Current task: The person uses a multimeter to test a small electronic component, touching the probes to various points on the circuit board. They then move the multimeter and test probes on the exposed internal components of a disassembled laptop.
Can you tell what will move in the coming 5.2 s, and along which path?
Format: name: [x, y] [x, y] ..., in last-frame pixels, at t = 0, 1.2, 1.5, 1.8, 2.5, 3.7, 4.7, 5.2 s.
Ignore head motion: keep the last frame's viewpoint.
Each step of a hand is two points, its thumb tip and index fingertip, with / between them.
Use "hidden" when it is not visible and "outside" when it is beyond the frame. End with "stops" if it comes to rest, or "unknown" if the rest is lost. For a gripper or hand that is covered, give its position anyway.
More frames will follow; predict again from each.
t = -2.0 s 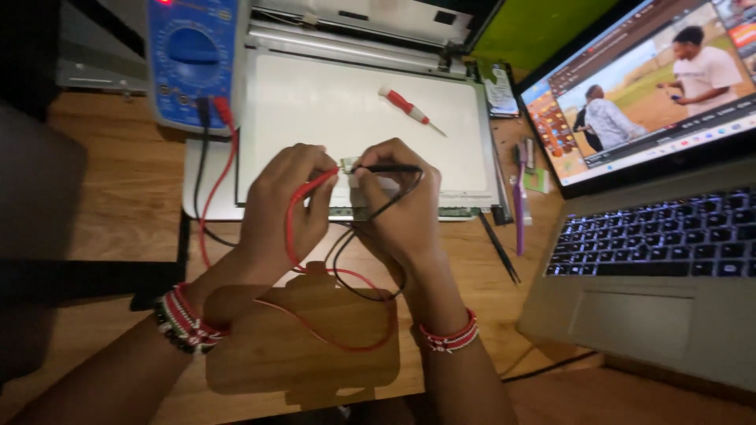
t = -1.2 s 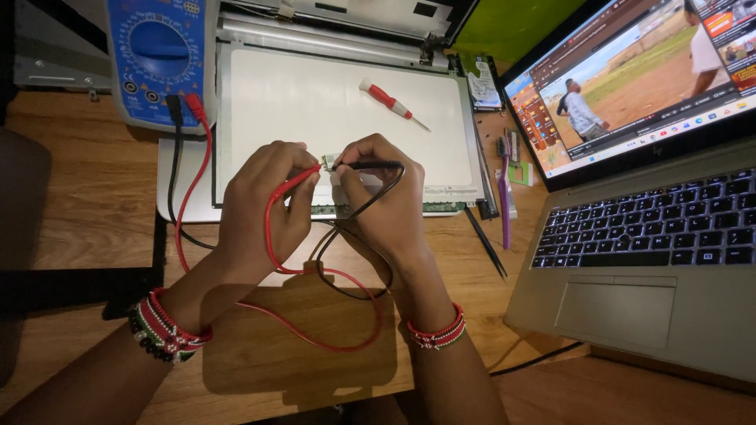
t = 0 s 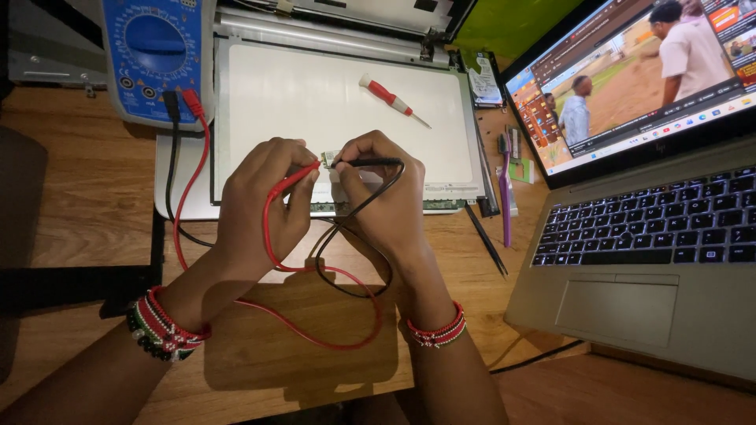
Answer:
right hand: [338, 166]/[344, 166] [340, 167]/[344, 166] [339, 168]/[343, 166] [339, 169]/[343, 167] [338, 167]/[343, 167] [336, 165]/[340, 163] [350, 146]/[356, 146] [352, 151]/[354, 149]

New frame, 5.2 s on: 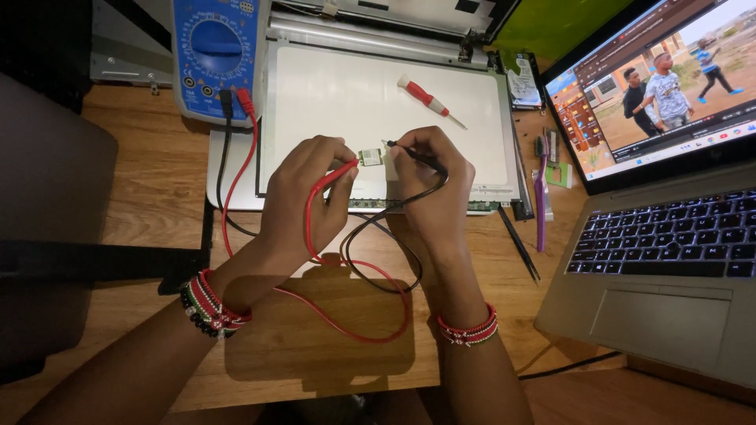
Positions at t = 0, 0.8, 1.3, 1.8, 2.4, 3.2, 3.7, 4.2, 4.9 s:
red multimeter probe: [337, 175] [338, 173] [337, 175] [331, 175] [327, 169] [316, 148] [339, 185] [336, 176] [332, 174]
black multimeter probe: [416, 155] [414, 151] [414, 151] [414, 152] [410, 142] [394, 128] [406, 162] stops
left hand: [353, 168]/[355, 163] [353, 170]/[356, 161] [355, 167]/[357, 161] [349, 162]/[364, 135] [347, 160]/[357, 150] [346, 159]/[353, 145] [355, 178]/[368, 169] stops
right hand: [392, 151]/[394, 149] [396, 139]/[396, 142] [395, 141]/[399, 141] [398, 138]/[403, 140] [397, 136]/[398, 123] [369, 161]/[380, 116] [385, 173]/[384, 128] stops

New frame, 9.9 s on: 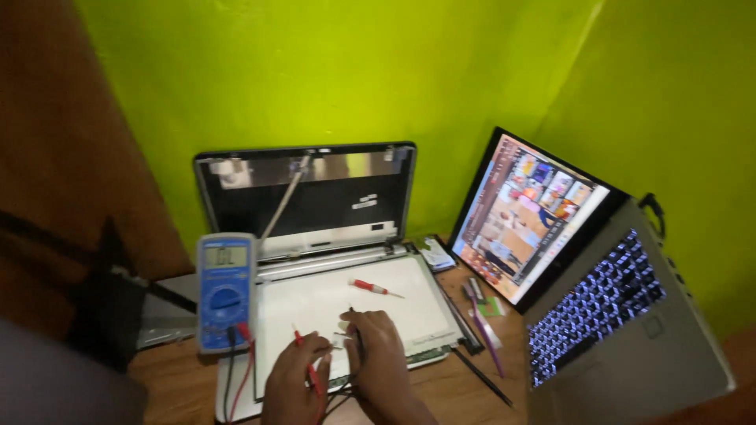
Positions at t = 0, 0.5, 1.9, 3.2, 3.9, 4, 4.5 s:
red multimeter probe: [308, 362] [302, 362] [303, 364] [304, 364] [294, 368] [290, 371] [282, 376]
black multimeter probe: [357, 334] [352, 338] [346, 338] [346, 338] [318, 363] [304, 365] [279, 369]
left hand: [325, 357]/[324, 343] [323, 354]/[323, 343] [316, 350]/[325, 338] [318, 350]/[327, 341] [335, 374]/[316, 330] [304, 359]/[317, 341] [289, 352]/[312, 348]
right hand: [346, 338]/[337, 320] [347, 341]/[334, 323] [339, 340]/[329, 321] [340, 342]/[330, 321] [327, 347]/[317, 334] [317, 354]/[311, 342] [509, 365]/[454, 368]

